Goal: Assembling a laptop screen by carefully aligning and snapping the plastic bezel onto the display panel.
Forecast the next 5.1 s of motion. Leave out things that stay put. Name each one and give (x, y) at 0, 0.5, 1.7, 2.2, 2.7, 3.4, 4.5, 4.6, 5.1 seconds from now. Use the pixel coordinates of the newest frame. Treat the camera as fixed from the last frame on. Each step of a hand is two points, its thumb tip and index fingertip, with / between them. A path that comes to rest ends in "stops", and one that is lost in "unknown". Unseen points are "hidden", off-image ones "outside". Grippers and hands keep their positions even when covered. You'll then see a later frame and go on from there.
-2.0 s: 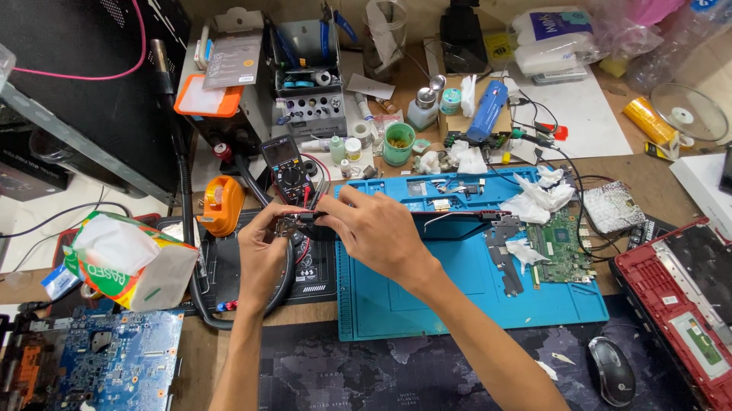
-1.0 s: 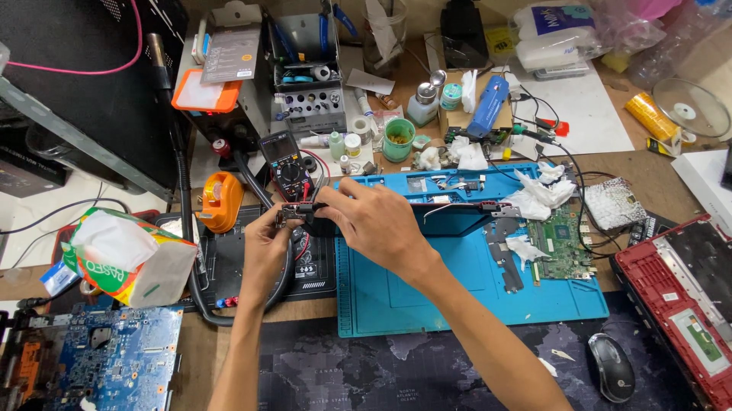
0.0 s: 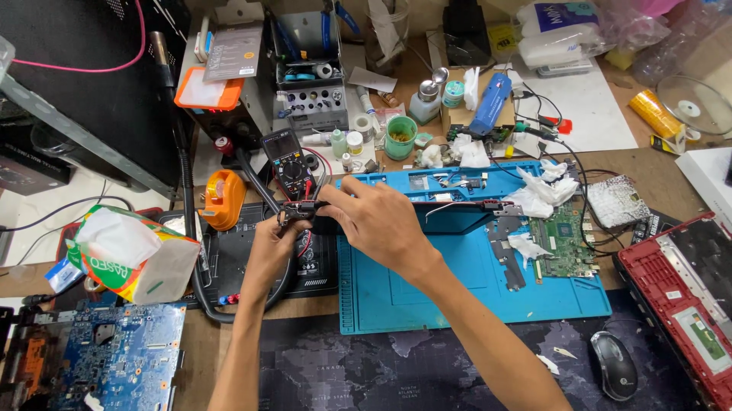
left hand: (308, 224)/(310, 222) (309, 224)/(311, 222) (332, 241)/(324, 220) (312, 220)/(290, 186) (333, 219)/(344, 201) (400, 214)/(396, 197) (479, 214)/(473, 210) (479, 211)/(472, 208) (476, 206)/(473, 203)
right hand: (327, 207)/(317, 197) (327, 208)/(318, 197) (328, 212)/(314, 197) (332, 222)/(322, 197) (444, 250)/(433, 237) (481, 217)/(485, 194) (498, 212)/(492, 203) (497, 211)/(492, 201) (487, 207)/(486, 192)

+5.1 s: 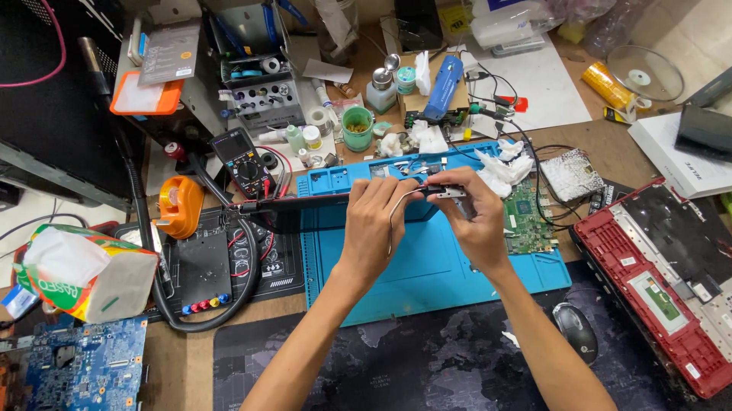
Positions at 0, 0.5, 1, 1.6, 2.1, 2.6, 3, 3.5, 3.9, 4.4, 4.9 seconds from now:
left hand: (420, 193)/(418, 190) (418, 183)/(416, 182) (415, 179)/(414, 178) (414, 176)/(414, 178) (414, 176)/(412, 178) (413, 184)/(416, 182) (410, 183)/(414, 175) (355, 190)/(381, 171) (245, 206)/(221, 162) (271, 205)/(262, 191) (270, 203)/(260, 195)
right hand: (433, 192)/(431, 178) (431, 183)/(428, 174) (445, 186)/(440, 180) (447, 188)/(439, 193) (434, 203)/(421, 188) (428, 218)/(420, 210) (423, 222)/(426, 220) (419, 222)/(432, 227) (426, 221)/(435, 225) (429, 223)/(430, 218) (428, 224)/(427, 216)

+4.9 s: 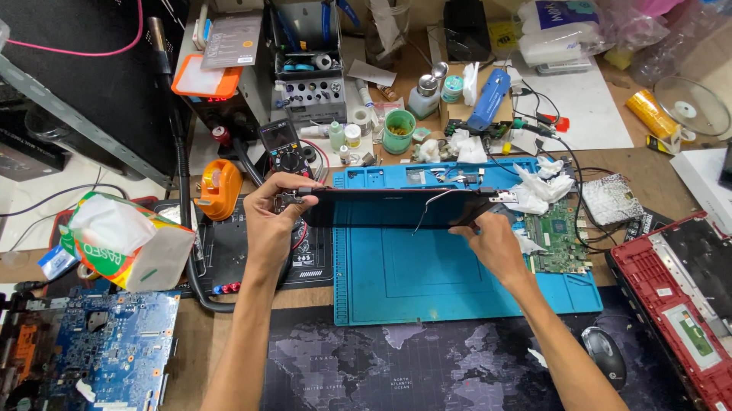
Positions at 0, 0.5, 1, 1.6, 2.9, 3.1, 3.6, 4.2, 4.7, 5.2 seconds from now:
black Acer laptop screen assembly: (391, 208) (393, 209) (393, 207) (393, 206) (393, 205) (392, 205) (392, 203) (388, 201) (389, 202) (391, 223)
left hand: (324, 193)/(315, 185) (331, 198)/(322, 192) (331, 194)/(323, 186) (332, 192)/(322, 184) (330, 188)/(320, 183) (329, 187)/(319, 183) (323, 187)/(317, 187) (304, 226)/(309, 227) (313, 224)/(318, 222) (309, 245)/(318, 233)
right hand: (460, 233)/(460, 225) (456, 230)/(454, 224) (458, 233)/(456, 225) (456, 231)/(455, 223) (457, 229)/(457, 227) (458, 232)/(459, 229) (456, 230)/(457, 227) (460, 231)/(465, 230) (459, 233)/(460, 230) (470, 245)/(468, 237)

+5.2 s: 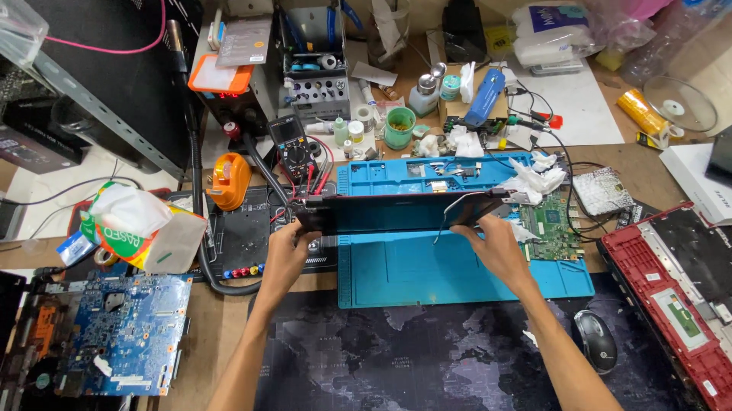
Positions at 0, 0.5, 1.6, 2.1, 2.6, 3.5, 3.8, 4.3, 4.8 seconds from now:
black Acer laptop screen assembly: (391, 212) (396, 243) (399, 216) (404, 213) (407, 201) (407, 191) (404, 193) (401, 200) (406, 241)
left hand: (314, 233)/(322, 221) (321, 281)/(315, 268) (340, 236)/(313, 213) (348, 230)/(340, 222) (334, 213)/(334, 204) (323, 196)/(326, 192) (283, 200)/(299, 216) (297, 191)/(330, 207) (321, 234)/(325, 224)
right hand: (467, 233)/(465, 226) (479, 282)/(478, 261) (483, 225)/(484, 221) (485, 220)/(486, 218) (483, 199)/(489, 198) (483, 183)/(486, 183) (482, 185)/(486, 185) (482, 195)/(473, 192) (497, 226)/(477, 221)

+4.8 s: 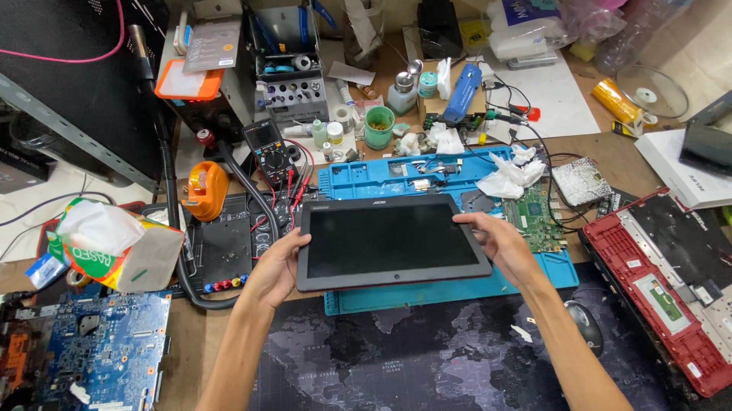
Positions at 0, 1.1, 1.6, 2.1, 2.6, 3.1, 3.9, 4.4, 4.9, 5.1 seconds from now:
black Acer laptop screen assembly: (390, 240) (394, 230) (390, 223) (388, 224) (388, 222) (389, 227) (386, 218) (384, 213) (379, 234) (381, 236)
left hand: (303, 238)/(307, 227) (326, 230)/(320, 216) (328, 214)/(320, 210) (324, 216)/(318, 213) (320, 213)/(309, 209) (306, 231)/(305, 231) (311, 211)/(308, 206) (289, 211)/(287, 202) (294, 219)/(288, 201) (301, 225)/(297, 206)
right hand: (480, 220)/(461, 216) (457, 223)/(461, 210) (454, 212)/(463, 202) (453, 205)/(463, 200) (453, 200)/(463, 196) (460, 206)/(470, 202) (462, 201)/(459, 192) (469, 202)/(470, 187) (453, 213)/(463, 189) (452, 216)/(463, 193)

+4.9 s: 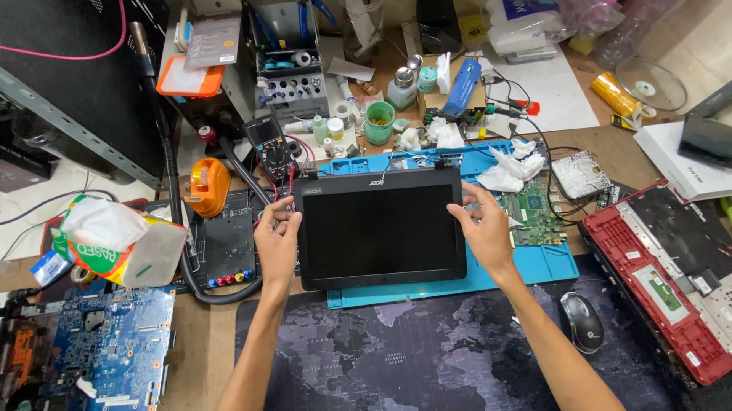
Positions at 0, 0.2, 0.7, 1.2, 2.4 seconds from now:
left hand: (296, 214)/(290, 197) (302, 221)/(298, 202) (313, 222)/(305, 206) (344, 228)/(324, 202) (411, 231)/(410, 214)
right hand: (453, 207)/(463, 184) (452, 210)/(463, 188) (437, 217)/(453, 193) (438, 221)/(449, 196) (468, 225)/(462, 215)

